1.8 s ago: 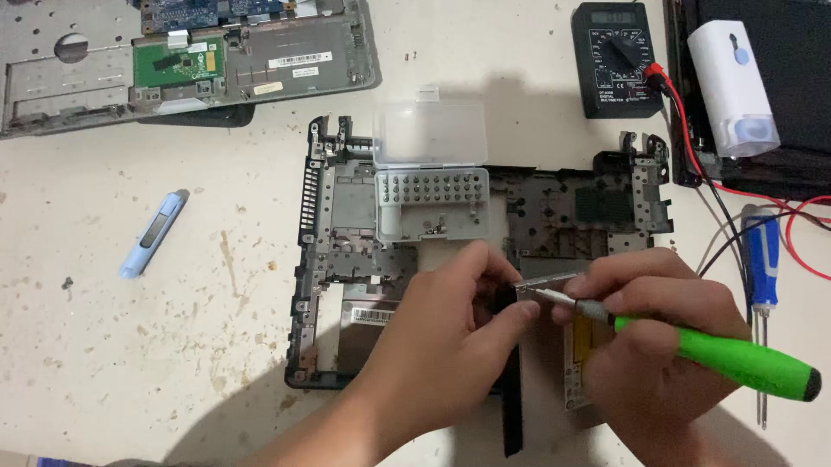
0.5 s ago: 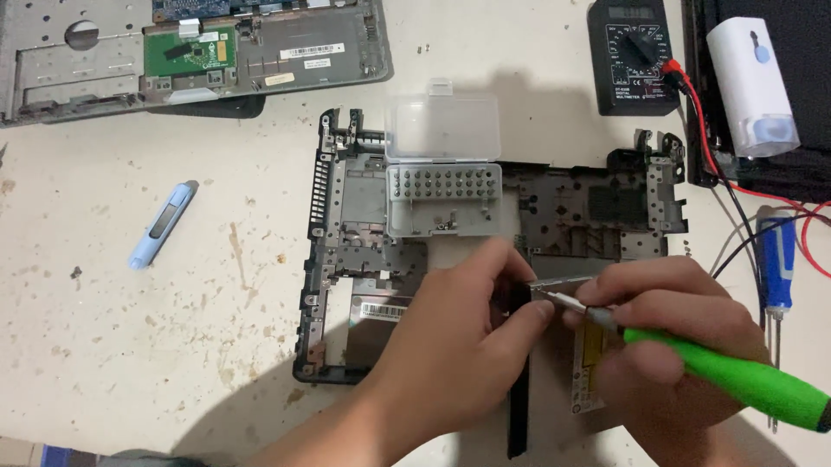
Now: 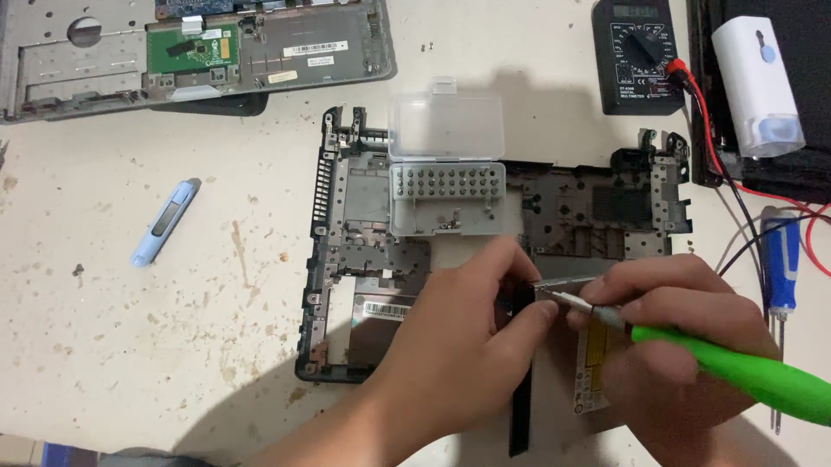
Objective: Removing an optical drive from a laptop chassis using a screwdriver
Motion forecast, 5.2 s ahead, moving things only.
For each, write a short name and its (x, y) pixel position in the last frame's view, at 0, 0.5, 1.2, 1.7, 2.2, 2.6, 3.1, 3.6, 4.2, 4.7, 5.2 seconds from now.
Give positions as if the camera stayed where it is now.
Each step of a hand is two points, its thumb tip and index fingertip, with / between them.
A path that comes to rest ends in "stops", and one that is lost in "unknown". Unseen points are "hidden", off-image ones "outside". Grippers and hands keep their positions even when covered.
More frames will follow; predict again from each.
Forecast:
green-handled screwdriver: (701, 353) (692, 368) (688, 371) (674, 377) (676, 385) (681, 348) (695, 313) (660, 271) (650, 279) (641, 285) (646, 278)
silver optical drive with yellow label: (565, 359) (565, 360) (568, 361) (570, 366) (568, 363) (574, 359) (585, 360) stops
left hand: (553, 309)/(534, 305) (551, 307)/(532, 306) (551, 306)/(531, 308) (557, 314)/(529, 306) (558, 311)/(528, 303) (554, 313)/(525, 305) (559, 314)/(526, 306) (542, 305)/(518, 306) stops
right hand: (669, 365)/(644, 307) (650, 375)/(628, 321) (646, 379)/(625, 326) (655, 377)/(618, 333) (610, 349)/(617, 332) (631, 327)/(653, 300) (585, 268)/(634, 265) (734, 295)/(662, 220) (745, 303)/(728, 219) (687, 286)/(699, 262) (682, 279)/(680, 252)

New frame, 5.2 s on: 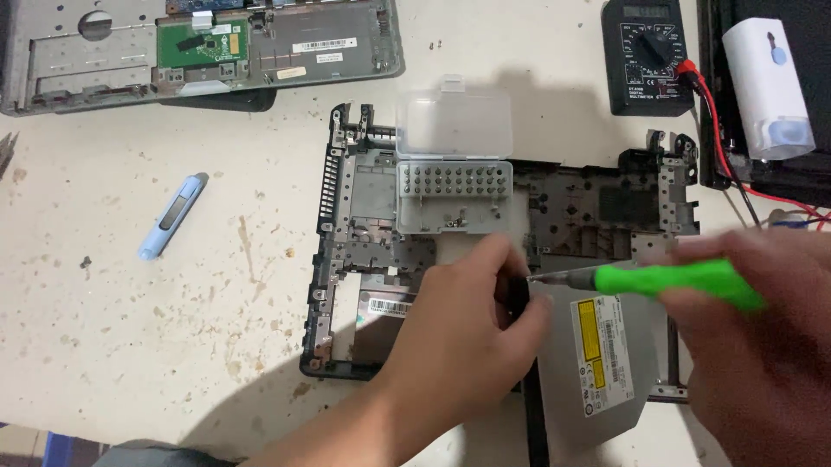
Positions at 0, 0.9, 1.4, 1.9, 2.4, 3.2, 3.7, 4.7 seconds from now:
green-handled screwdriver: (653, 279) (635, 282) (673, 318) (681, 347) (664, 367) (675, 349) (759, 341) (694, 260)
silver optical drive with yellow label: (591, 357) (599, 357) (635, 336) (706, 213) (714, 170) (690, 161) (726, 194) (617, 324)
left hand: (543, 302)/(519, 304) (542, 301)/(520, 302) (592, 295)/(575, 276) (584, 259)/(580, 213) (569, 270)/(597, 231) (601, 301)/(598, 231) (524, 228)/(532, 165) (424, 199)/(378, 127)
right hand: (689, 280)/(687, 253) (670, 276)/(665, 258) (689, 367)/(683, 301) (673, 349)/(674, 297) (681, 342)/(588, 315) (669, 338)/(647, 299) (723, 354)/(646, 305) (640, 275)/(627, 271)

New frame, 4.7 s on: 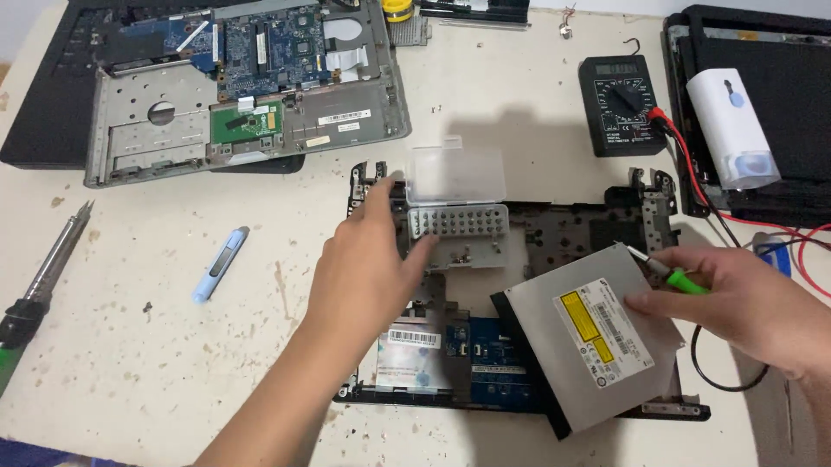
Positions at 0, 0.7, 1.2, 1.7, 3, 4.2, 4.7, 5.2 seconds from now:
green-handled screwdriver: (682, 282) (704, 252) (649, 267) (673, 295) hidden (703, 362) (691, 356) (692, 331)
clear plastic screwdriver bit case: (457, 210) (456, 195) (532, 189) (534, 204) (537, 222) (547, 234) stops
left hand: (431, 238)/(390, 179) (417, 221)/(407, 200) (471, 241)/(459, 194) (556, 315)/(498, 187) (556, 321)/(520, 227) (559, 322)/(519, 237) (557, 321)/(530, 240) (558, 321)/(531, 240)
right hand: (634, 298)/(623, 295) (653, 245)/(666, 251) (604, 264)/(596, 240) (619, 293)/(623, 246) (821, 344)/outside (604, 284)/(623, 328) (584, 283)/(614, 332) (608, 275)/(640, 319)

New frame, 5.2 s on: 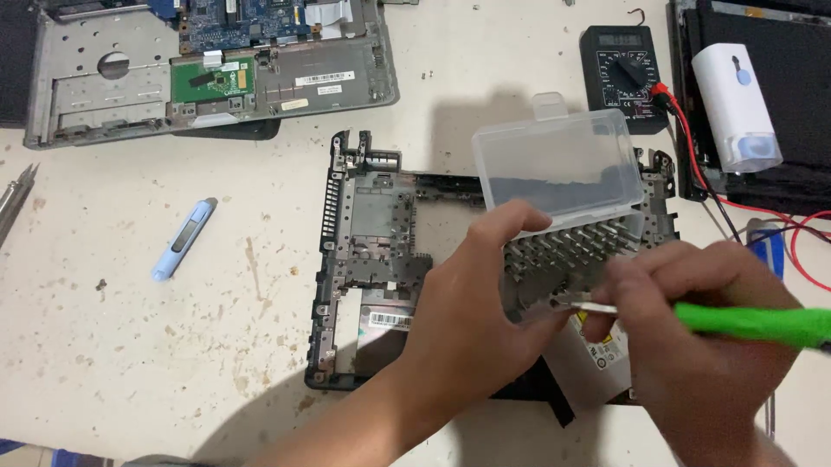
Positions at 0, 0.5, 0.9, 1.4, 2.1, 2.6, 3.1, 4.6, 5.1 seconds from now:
green-handled screwdriver: (708, 319) (722, 278) (723, 273) (722, 278) (714, 281) (756, 274) (823, 261) outside (738, 344)
clear plastic screwdriver bit case: (561, 214) (535, 222) (482, 197) (476, 188) (476, 188) (476, 188) (505, 177) (533, 96) (533, 96)
tiny screw: hidden (578, 283) (582, 278) (577, 284) (597, 280) (611, 277) (656, 258) (674, 243) (595, 335)
left hand: (561, 305)/(536, 217) (567, 289)/(508, 202) (506, 260)/(456, 186) (585, 322)/(574, 241) (570, 297)/(567, 283) (495, 263)/(455, 175) (492, 233)/(491, 157) unknown
right hand: (617, 258)/(652, 306) (651, 225)/(672, 270) (653, 222)/(678, 268) (647, 227)/(670, 270) (639, 235)/(663, 278) (646, 263)/(650, 235) (740, 195)/(767, 262) (771, 192)/(799, 242) (664, 290)/(680, 335)

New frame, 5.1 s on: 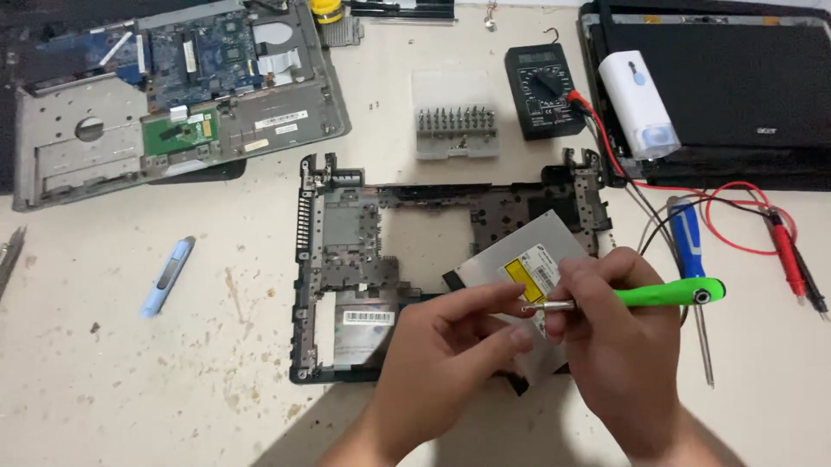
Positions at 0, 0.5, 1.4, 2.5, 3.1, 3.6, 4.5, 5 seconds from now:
green-handled screwdriver: (630, 297) (631, 308) (663, 352) (693, 294) (707, 297) (748, 288) (724, 276) (727, 282)
silver optical drive with yellow label: (530, 288) (530, 288) (530, 288) (531, 294) (485, 247) (498, 256) (472, 283) (510, 286)
tiny screw: (525, 307) (526, 314) hidden (563, 293) (588, 296) (617, 277) hidden hidden
left hand: (527, 338)/(525, 293) (519, 322)/(523, 311) (521, 341)/(530, 329) (516, 323)/(457, 227) (478, 304)/(466, 257) (478, 313)/(470, 268) (440, 292)/(431, 265) (460, 320)/(434, 271)
right hand: (573, 262)/(588, 297) (569, 271)/(583, 303) (555, 314)/(594, 345) (622, 254)/(641, 285) (649, 252)/(668, 294) (688, 238)/(702, 273) (679, 235)/(686, 278) (685, 240)/(687, 286)

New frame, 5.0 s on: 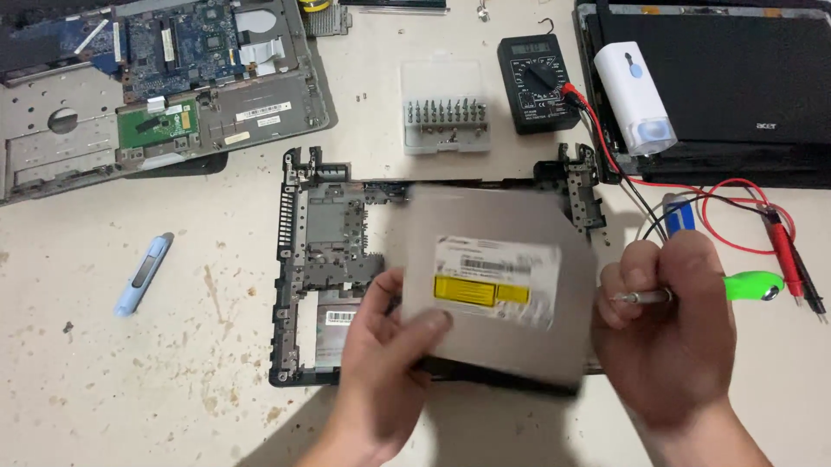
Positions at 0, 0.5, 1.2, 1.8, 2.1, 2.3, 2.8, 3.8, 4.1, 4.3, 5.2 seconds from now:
green-handled screwdriver: (721, 288) (681, 288) (608, 272) (608, 274) (607, 274) (606, 281) (603, 281) (598, 255) (592, 267) (589, 271) (582, 281)
silver optical drive with yellow label: (496, 288) (486, 352) (486, 335) (486, 338) (486, 337) (485, 336) (484, 337) (481, 336) (477, 337) stops
tiny screw: hidden (558, 295) (496, 242) (500, 245) (502, 245) (501, 245) (503, 248) (496, 242) stops
left hand: (442, 325)/(418, 272) (415, 299)/(450, 289) (438, 309)/(468, 238) (445, 316)/(477, 242) (447, 315)/(480, 243) (447, 317)/(481, 242) (446, 317)/(478, 242) (449, 308)/(475, 242) (442, 302)/(471, 238) stops
right hand: (678, 243)/(679, 291) (617, 255)/(636, 291) (534, 234)/(560, 251) (536, 236)/(557, 250) (535, 237)/(555, 253) (532, 235)/(549, 259) (528, 241)/(565, 252) (525, 231)/(579, 226) (523, 233)/(564, 247) (519, 236)/(558, 253) (515, 239)/(543, 259)

